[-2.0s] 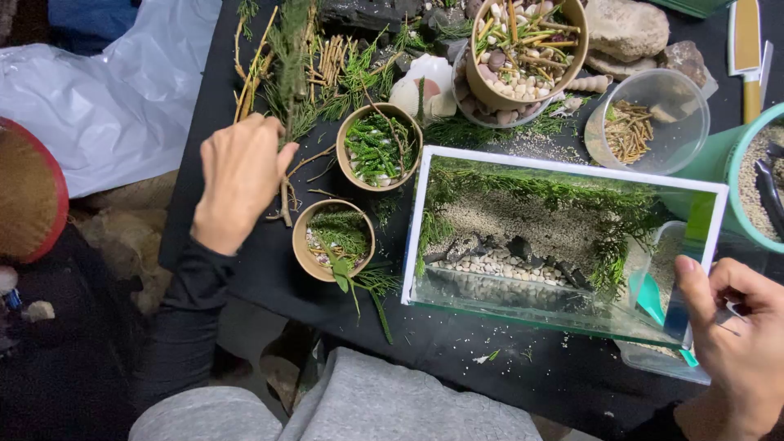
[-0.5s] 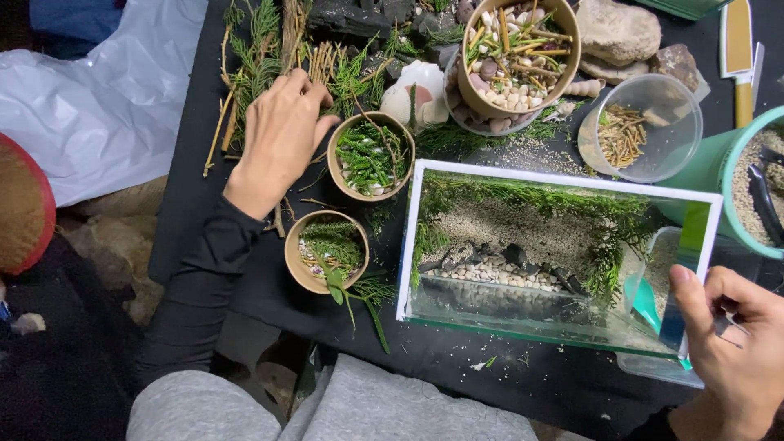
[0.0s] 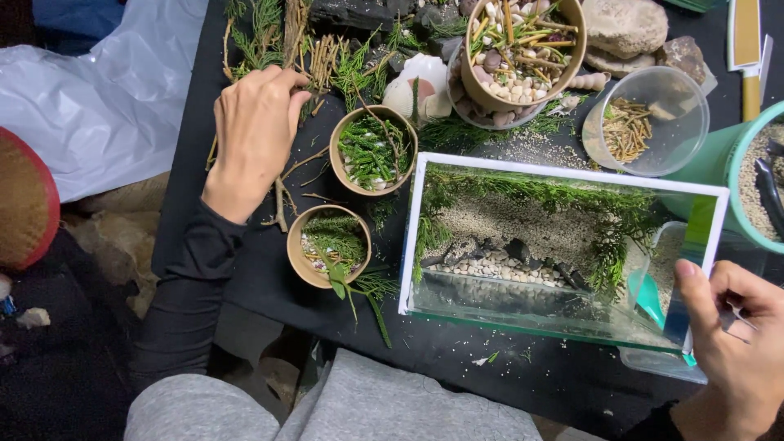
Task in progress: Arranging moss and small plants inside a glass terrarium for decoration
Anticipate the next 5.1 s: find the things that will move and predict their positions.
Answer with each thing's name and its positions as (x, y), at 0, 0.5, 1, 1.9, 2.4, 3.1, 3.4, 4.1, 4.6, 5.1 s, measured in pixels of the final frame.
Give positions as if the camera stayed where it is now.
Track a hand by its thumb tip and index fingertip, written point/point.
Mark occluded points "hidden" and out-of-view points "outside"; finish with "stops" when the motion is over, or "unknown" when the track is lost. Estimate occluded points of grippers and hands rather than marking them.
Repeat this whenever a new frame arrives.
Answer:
metal tweezers: (737, 314) (738, 297) (760, 277) (741, 272) (759, 261) (573, 137) (584, 171) (604, 184) (617, 205) (615, 211)
paper cup of green cuttings: (372, 151) (372, 151) (372, 151) (372, 151) (372, 151) (372, 151) (372, 151) (377, 148) (348, 148) (351, 152)
left hand: (305, 95)/(300, 82) (302, 91)/(297, 84) (366, 83)/(363, 61) (349, 58)/(341, 51) (345, 53)/(337, 46) (302, 46)/(319, 55) (387, 73)/(372, 63) (352, 114)/(356, 104) (325, 86)/(304, 110) (372, 113)/(359, 89)
right hand: (684, 265)/(713, 324) (682, 269)/(713, 302) (692, 270)/(714, 284) (679, 263)/(698, 278) (674, 258)/(702, 248) (572, 148)/(576, 135) (595, 180)/(577, 159) (612, 195)/(587, 157) (608, 176)/(609, 157) (603, 178)/(621, 168)

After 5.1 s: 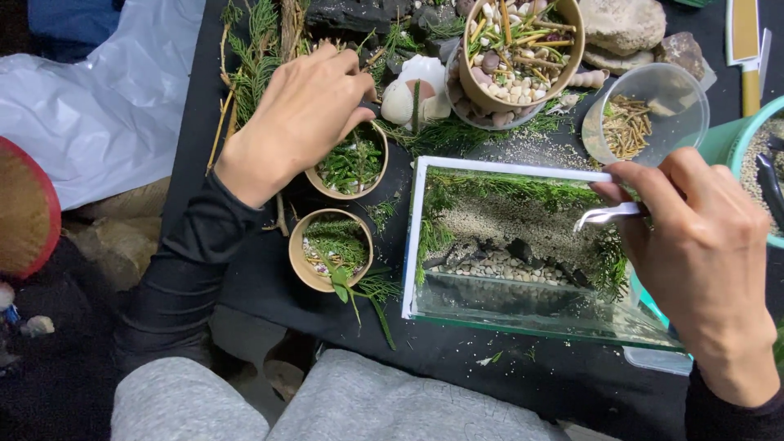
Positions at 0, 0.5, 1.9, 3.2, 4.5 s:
metal tweezers: (612, 213) (622, 223) (646, 228) (646, 226) (653, 225)
left hand: (368, 118)/(354, 95) (327, 115)/(323, 94) (371, 135)/(365, 112) (343, 166)/(339, 138) (354, 227)/(344, 202)
right hand: (600, 180)/(618, 169) (606, 180)/(622, 174) (623, 188)/(637, 181) (623, 185)/(639, 186) (624, 188)/(631, 175)

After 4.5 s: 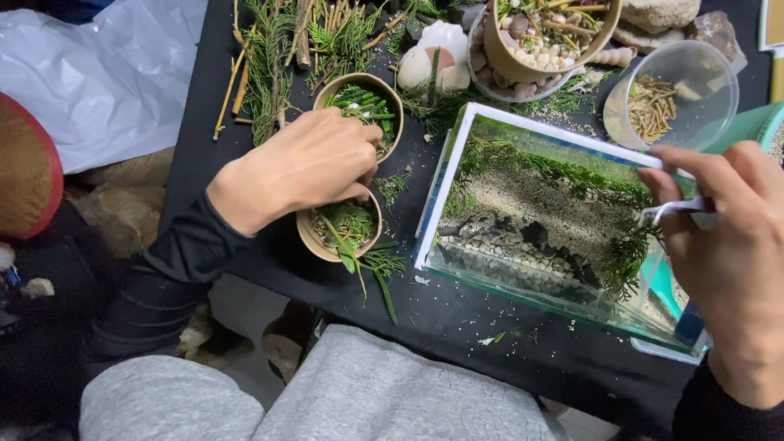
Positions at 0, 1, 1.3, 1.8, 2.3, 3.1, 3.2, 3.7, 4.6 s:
glass terrarium: (573, 228) (592, 232) (592, 232) (592, 232) (592, 232) (592, 232) (592, 232) (586, 233) (579, 244)
metal tweezers: (676, 207) (542, 335) (498, 376) (630, 275) (649, 202) (754, 178) (776, 179) (680, 191) (691, 222)
paper cup of green cuttings: (360, 115) (360, 115) (360, 115) (360, 115) (360, 115) (360, 115) (360, 115) (372, 114) (366, 140)
small cypress sprig: (383, 260) (393, 272) (453, 308) (555, 226) (569, 161) (442, 75) (422, 61) stops
left hand: (364, 198)/(356, 172) (341, 163)/(325, 157) (374, 137)/(362, 124) (509, 136)/(461, 109) (542, 129)/(502, 122) (406, 70)/(388, 80) (398, 103)/(392, 110) (408, 140)/(394, 94) (391, 96)/(387, 77)
right hand: (649, 168)/(657, 155) (440, 308)/(425, 291) (501, 370)/(489, 322) (571, 261)/(577, 245) (590, 174)/(592, 168) (668, 161)/(693, 171) (688, 167)/(704, 160) (662, 188)/(680, 185) (668, 215)/(690, 215)

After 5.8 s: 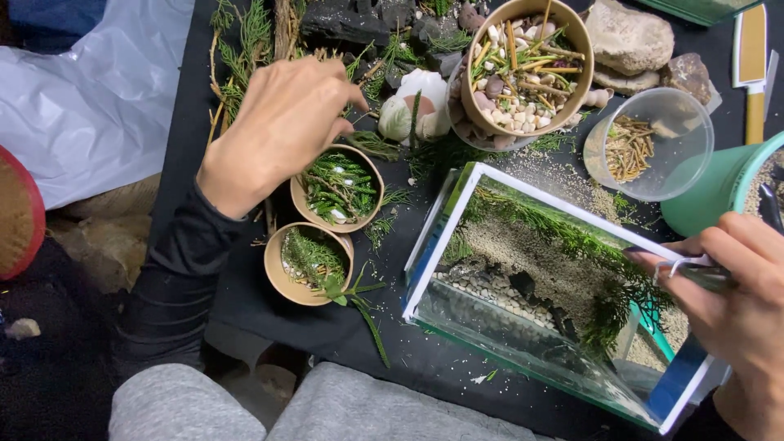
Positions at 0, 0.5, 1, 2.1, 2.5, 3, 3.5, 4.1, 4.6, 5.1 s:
large cypress branch: (249, 55) (249, 55) (249, 55) (249, 55) (249, 55) (249, 55) (249, 55) (264, 44) (283, 38) (340, 104)
left hand: (350, 135)/(357, 97) (344, 110)/(320, 72) (309, 90)/(302, 56) (322, 114)/(302, 85) (306, 120)/(304, 105) (305, 103)/(304, 86) (322, 110)/(316, 73) (250, 113)/(257, 81) (262, 106)/(279, 80) (330, 109)/(310, 89)
right hand: (637, 256)/(672, 262) (639, 253)/(673, 263) (640, 254)/(674, 262) (640, 246)/(687, 268) stops

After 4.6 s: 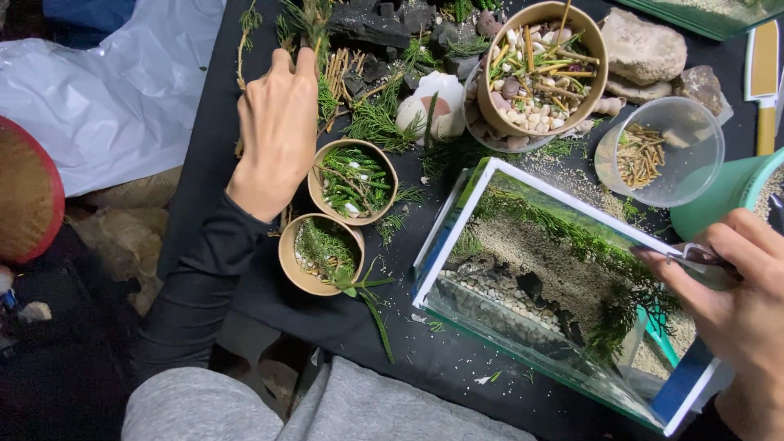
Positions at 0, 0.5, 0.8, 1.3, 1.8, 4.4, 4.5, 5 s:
metal tweezers: (701, 255) (700, 256) (701, 254) (730, 227) (641, 207) hidden hidden hidden
large cypress branch: (312, 34) (360, 100) (362, 95) (347, 76) (346, 100) (470, 39) (477, 38) (485, 27)
left hand: (285, 101)/(302, 77) (349, 107)/(331, 87) (334, 126)/(308, 140) (317, 98)/(307, 92) (315, 86)/(293, 42) (477, 6)/(383, 47) (451, 10)/(361, 45) (469, 48)/(449, 17)
right hand: (644, 251)/(695, 273) (646, 251)/(693, 273) (646, 251)/(692, 271) (688, 235)/(681, 191) (618, 211)/(617, 173) (628, 36)/(680, 40) (622, 25)/(707, 51) (671, 25)/(736, 31)

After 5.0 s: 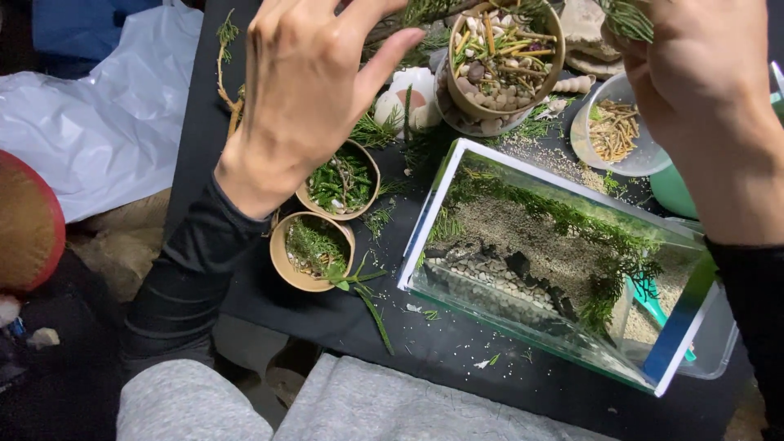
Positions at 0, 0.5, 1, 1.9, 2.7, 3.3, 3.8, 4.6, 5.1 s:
metal tweezers: hidden hidden hidden hidden (713, 36) (726, 51) (720, 61) (715, 67) (717, 70)
large cypress branch: (441, 12) (465, 21) (465, 18) (461, 22) (433, 20) (281, 22) (337, 69) (348, 92) (348, 92)
crooked twig with green tip: (222, 83) (222, 83) (222, 83) (222, 83) (222, 83) (222, 83) (222, 83) (209, 60) (213, 29)
left hand: (419, 29)/(395, 1) (415, 17)/(390, 23) (394, 3)/(386, 8) (409, 39)/(382, 39) (383, 37)/(355, 40) (273, 37)/(255, 37) (280, 105)/(268, 99) (257, 96)/(244, 84) (237, 56)/(228, 48)
right hand: outside outside outside (591, 6)/(619, 24) (631, 27)/(642, 38) (638, 44)/(624, 49) (634, 63)/(623, 64) (631, 72)/(616, 70) (633, 71)/(613, 71)

